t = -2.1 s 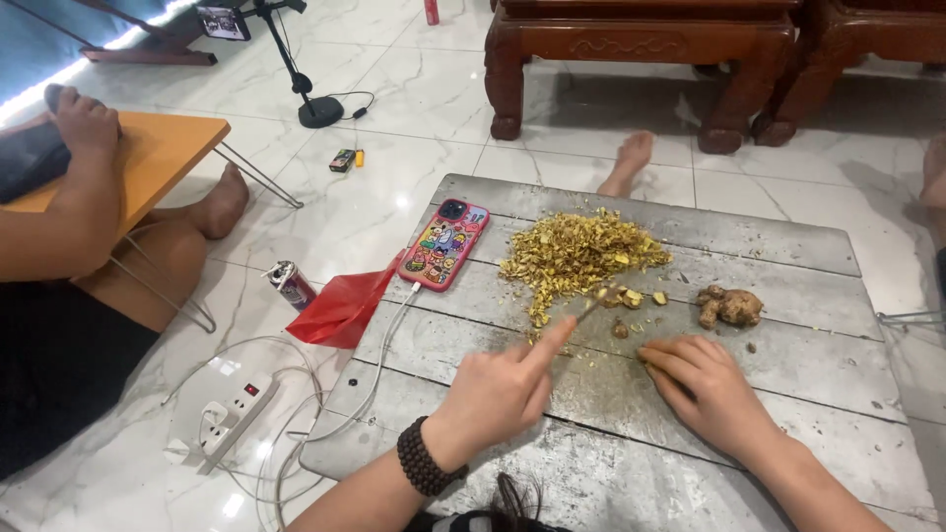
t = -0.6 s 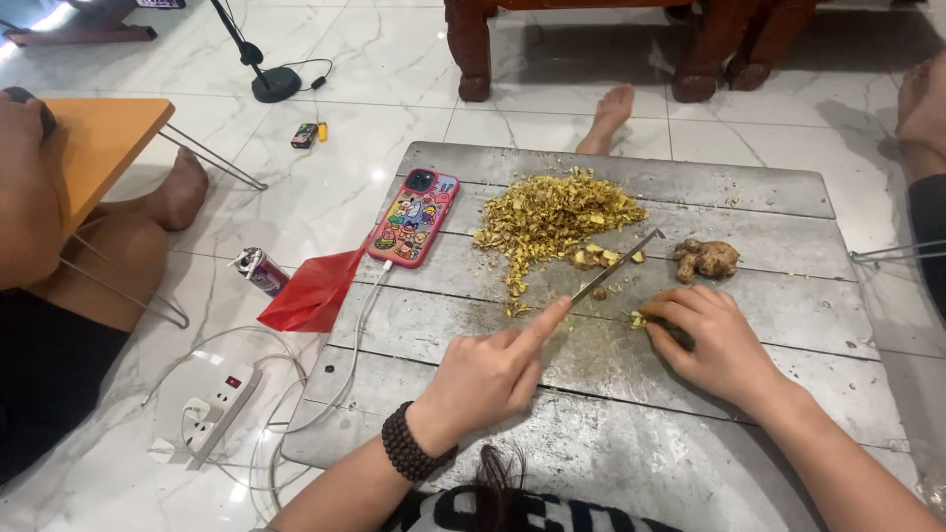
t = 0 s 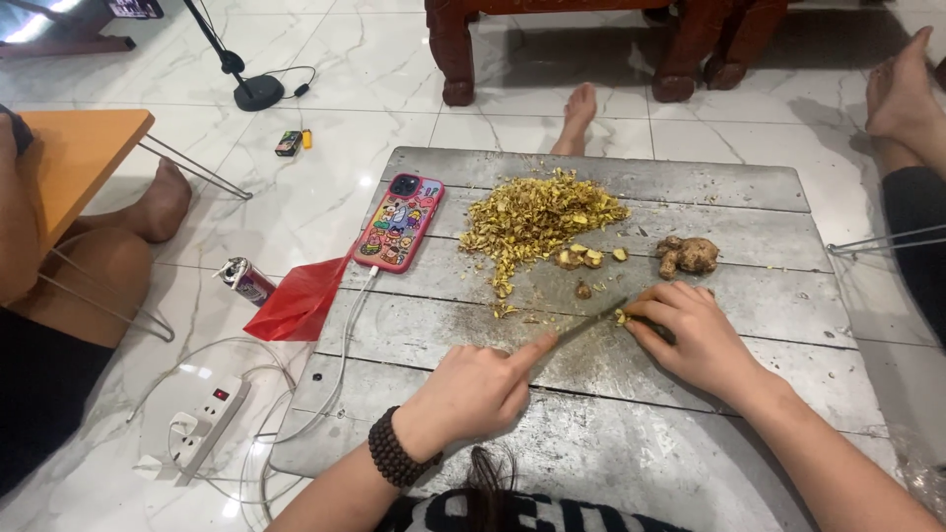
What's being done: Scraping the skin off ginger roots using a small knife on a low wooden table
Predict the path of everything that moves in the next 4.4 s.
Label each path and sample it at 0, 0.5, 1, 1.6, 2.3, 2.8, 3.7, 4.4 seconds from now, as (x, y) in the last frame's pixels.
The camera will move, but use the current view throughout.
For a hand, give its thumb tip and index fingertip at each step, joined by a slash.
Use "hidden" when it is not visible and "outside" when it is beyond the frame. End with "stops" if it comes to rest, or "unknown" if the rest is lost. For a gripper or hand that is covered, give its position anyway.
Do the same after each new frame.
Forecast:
small knife with yellow handle: (573, 330) (570, 329) (553, 333) (558, 316) (552, 300) (557, 301) (555, 308) (559, 316)
left hand: (517, 371)/(545, 332) (516, 372)/(543, 327) (504, 373)/(533, 326) (505, 366)/(534, 314) (507, 357)/(537, 311) (511, 361)/(536, 312) (506, 359)/(529, 307) (509, 367)/(532, 317)
right hand: (630, 331)/(627, 315) (630, 331)/(628, 316) (625, 331)/(623, 316) (611, 329)/(609, 317) (629, 309)/(628, 308) (634, 318)/(629, 313) (616, 324)/(617, 313) (618, 330)/(619, 318)

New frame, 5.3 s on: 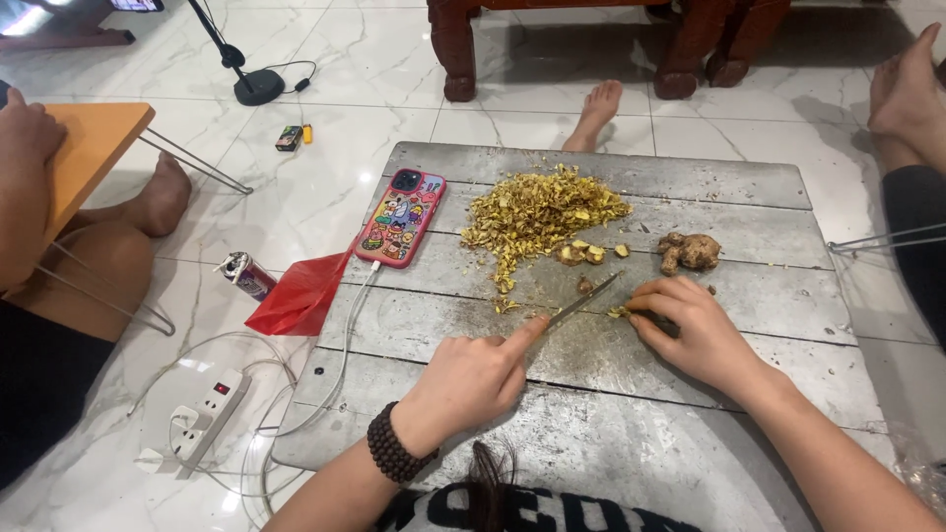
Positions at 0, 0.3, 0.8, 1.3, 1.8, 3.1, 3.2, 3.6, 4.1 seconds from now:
small knife with yellow handle: (566, 312) (565, 312) (563, 316) (563, 320) (561, 319) (565, 315) (568, 306) (572, 288) (568, 264)
left hand: (516, 355)/(538, 312) (514, 355)/(536, 312) (515, 358)/(536, 315) (514, 361)/(535, 317) (517, 357)/(535, 315) (515, 352)/(540, 314) (519, 342)/(540, 309) (524, 325)/(545, 293) (514, 305)/(540, 273)
right hand: (634, 325)/(628, 309) (645, 322)/(631, 309) (648, 322)/(631, 302) (643, 314)/(633, 300) (635, 322)/(620, 301) (631, 312)/(630, 306) (633, 314)/(632, 305) (628, 309)/(627, 286) (625, 306)/(630, 275)

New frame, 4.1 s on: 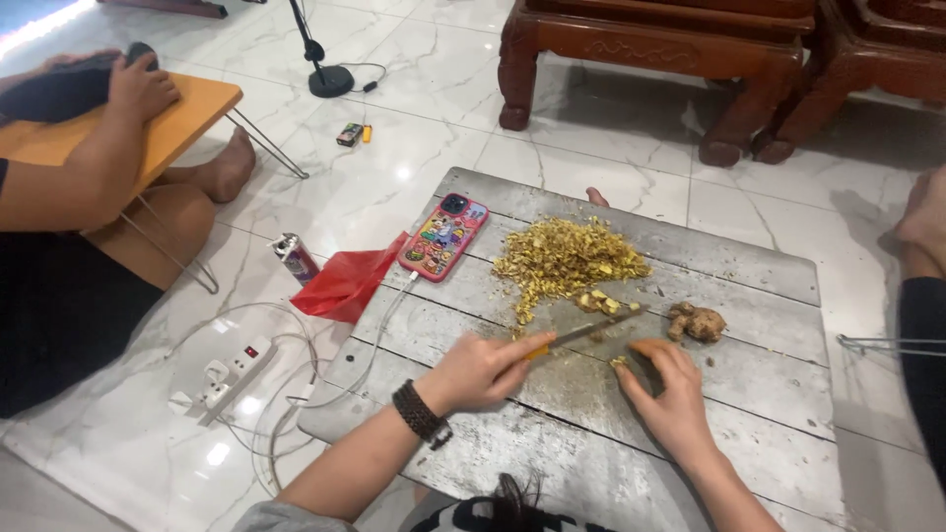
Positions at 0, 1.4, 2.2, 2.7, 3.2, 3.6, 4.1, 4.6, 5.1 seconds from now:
small knife with yellow handle: (576, 334) (587, 351) (589, 360) (578, 380) (587, 374) (596, 369) (591, 374) stops
left hand: (525, 357)/(552, 336) (533, 376)/(562, 347) (538, 391)/(567, 364) (539, 418)/(567, 376) (540, 415)/(570, 378) (541, 414)/(573, 368) (543, 422)/(576, 373) (529, 415)/(561, 368) (541, 418)/(569, 376)
right hand: (619, 375)/(629, 349) (613, 381)/(628, 351) (615, 372)/(620, 364) (621, 376)/(625, 369) (619, 372)/(625, 370) (621, 375)/(626, 373) (624, 374)/(627, 375) (624, 375)/(623, 367) (624, 369)/(626, 366)

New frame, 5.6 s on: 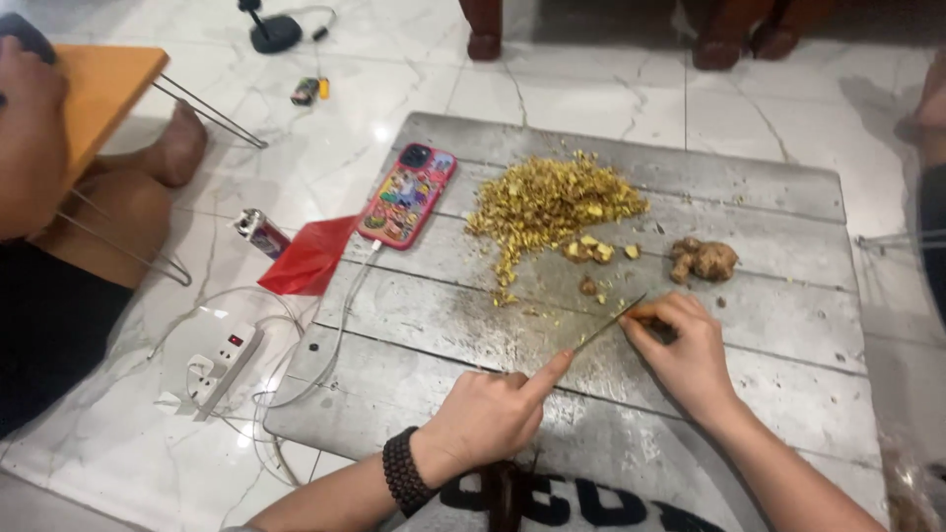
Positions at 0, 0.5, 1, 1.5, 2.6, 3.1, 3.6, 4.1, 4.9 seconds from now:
small knife with yellow handle: (590, 338) (583, 345) (590, 337) (590, 334) (591, 345) (584, 333) (573, 321) (569, 314) (553, 256)
left hand: (530, 396)/(561, 344) (537, 400)/(569, 349) (537, 392)/(563, 344) (536, 390)/(560, 338) (537, 402)/(568, 353) (544, 383)/(570, 336) (527, 372)/(545, 327) (522, 365)/(543, 320) (519, 298)/(533, 264)
right hand: (628, 327)/(630, 322) (634, 334)/(632, 328) (633, 336)/(632, 327) (631, 336)/(635, 330) (632, 335)/(636, 333) (629, 335)/(633, 332) (626, 325)/(626, 312) (630, 316)/(625, 300) (638, 292)/(636, 283)

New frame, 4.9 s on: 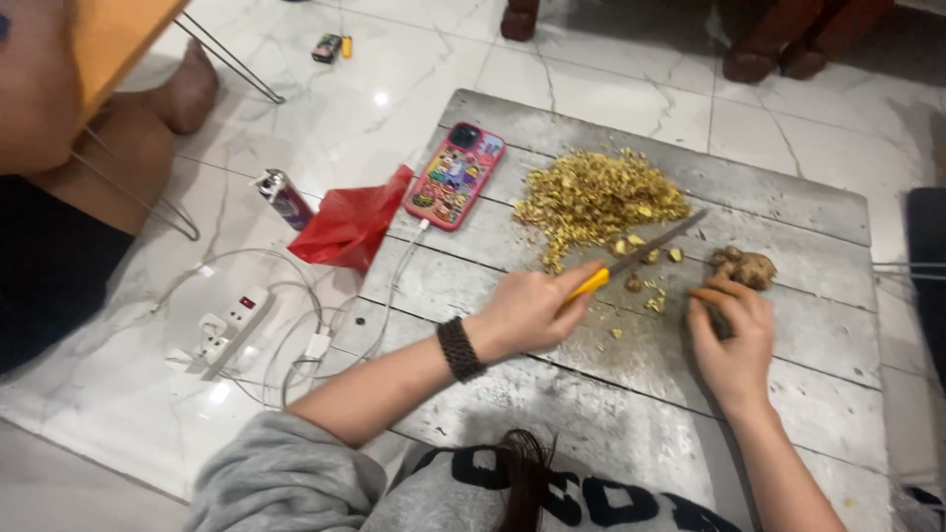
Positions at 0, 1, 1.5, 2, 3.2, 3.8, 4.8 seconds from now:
small knife with yellow handle: (627, 262) (587, 216) (621, 253) (668, 314) (665, 337) (660, 342) (670, 338)
left hand: (587, 299)/(603, 267) (551, 261)/(566, 222) (571, 282)/(598, 243) (600, 323)/(631, 291) (613, 340)/(648, 304) (610, 341)/(642, 302) (621, 343)/(644, 303)
right hand: (693, 306)/(693, 297) (689, 303)/(677, 295) (639, 302)/(634, 285) (660, 308)/(670, 284) (638, 331)/(628, 313) (625, 330)/(610, 321) (641, 323)/(629, 318)

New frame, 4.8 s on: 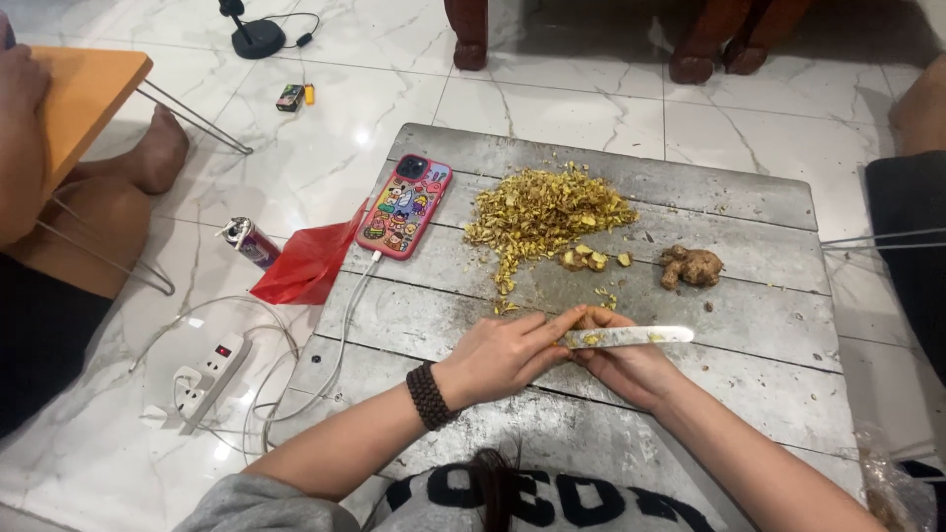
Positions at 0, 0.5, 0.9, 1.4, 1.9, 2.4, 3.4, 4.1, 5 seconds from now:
small knife with yellow handle: (609, 337) (611, 319) (607, 334) (606, 320) (578, 293) (597, 323) (591, 306) (589, 326) (588, 321)
small brown unpeeled ginger nub: hidden (582, 338) (580, 339) (578, 340) (579, 320) (574, 318) hidden (577, 310) hidden
left hand: (563, 348)/(583, 305) (568, 337)/(587, 301) (565, 347)/(586, 305) (567, 340)/(587, 300) (549, 309)/(573, 297) (559, 343)/(580, 293) (550, 330)/(566, 285) (555, 341)/(573, 299) (547, 338)/(568, 301)
right hand: (587, 324)/(578, 320) (592, 335)/(588, 328) (589, 327)/(580, 315) (589, 330)/(586, 314) (590, 318)/(576, 311) stops

